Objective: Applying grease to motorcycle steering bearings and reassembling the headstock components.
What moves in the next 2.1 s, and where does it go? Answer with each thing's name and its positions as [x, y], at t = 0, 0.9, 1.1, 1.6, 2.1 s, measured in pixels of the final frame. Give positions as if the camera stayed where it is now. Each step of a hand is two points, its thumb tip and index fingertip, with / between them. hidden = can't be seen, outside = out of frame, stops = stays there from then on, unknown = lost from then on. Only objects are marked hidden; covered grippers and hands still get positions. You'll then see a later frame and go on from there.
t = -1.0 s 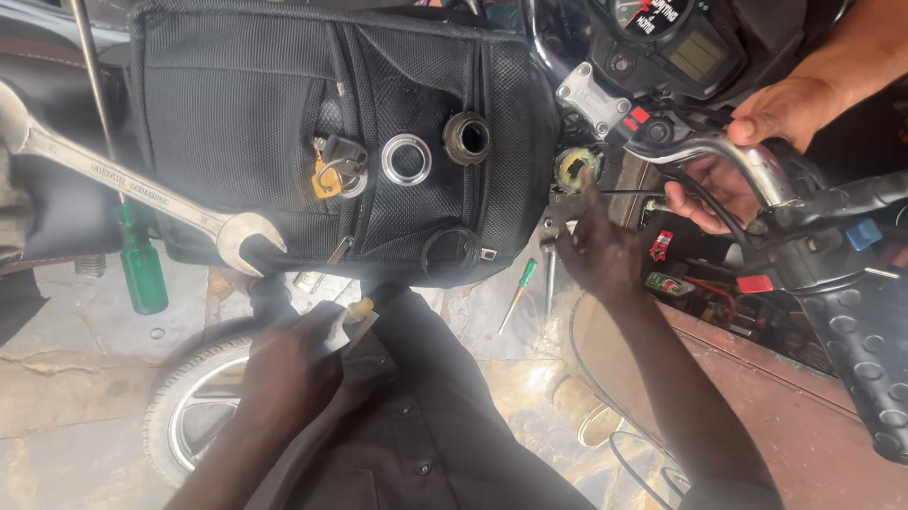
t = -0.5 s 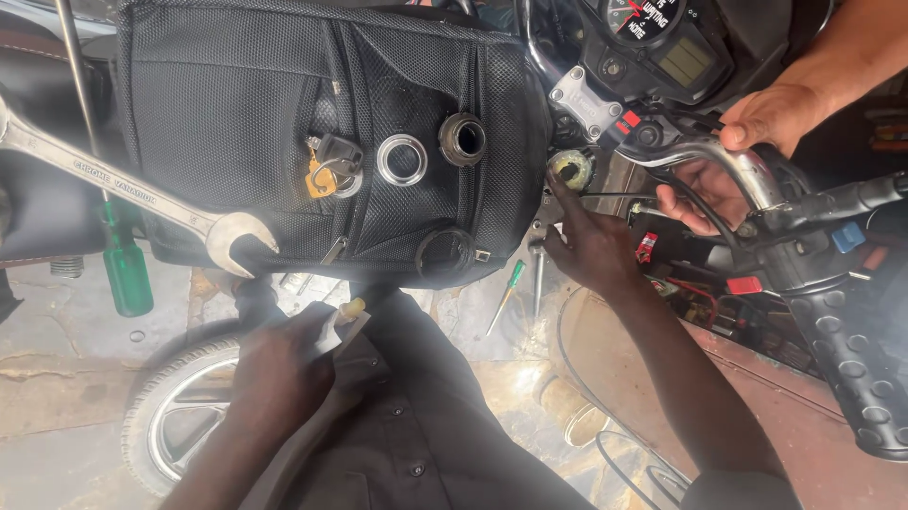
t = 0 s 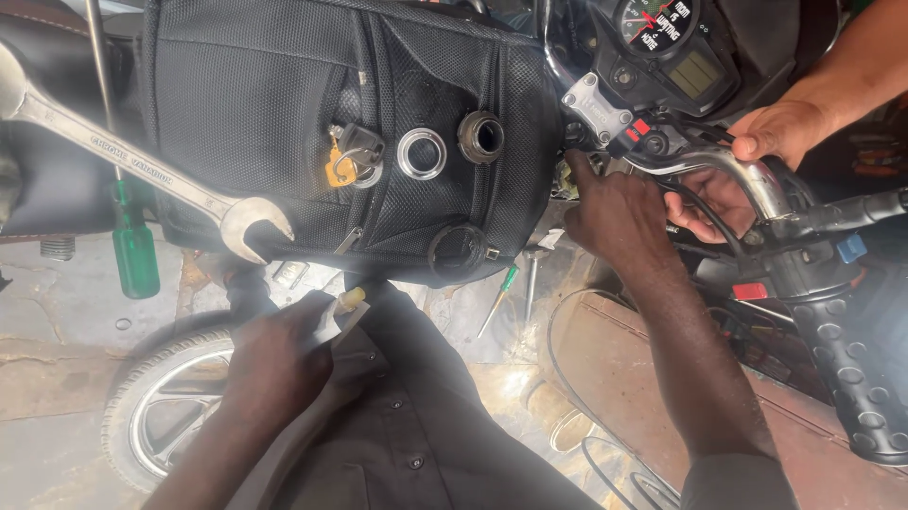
right hand: [574, 208]/[572, 149] [589, 230]/[578, 166] [588, 244]/[572, 183] [583, 208]/[595, 130] [594, 208]/[618, 138]

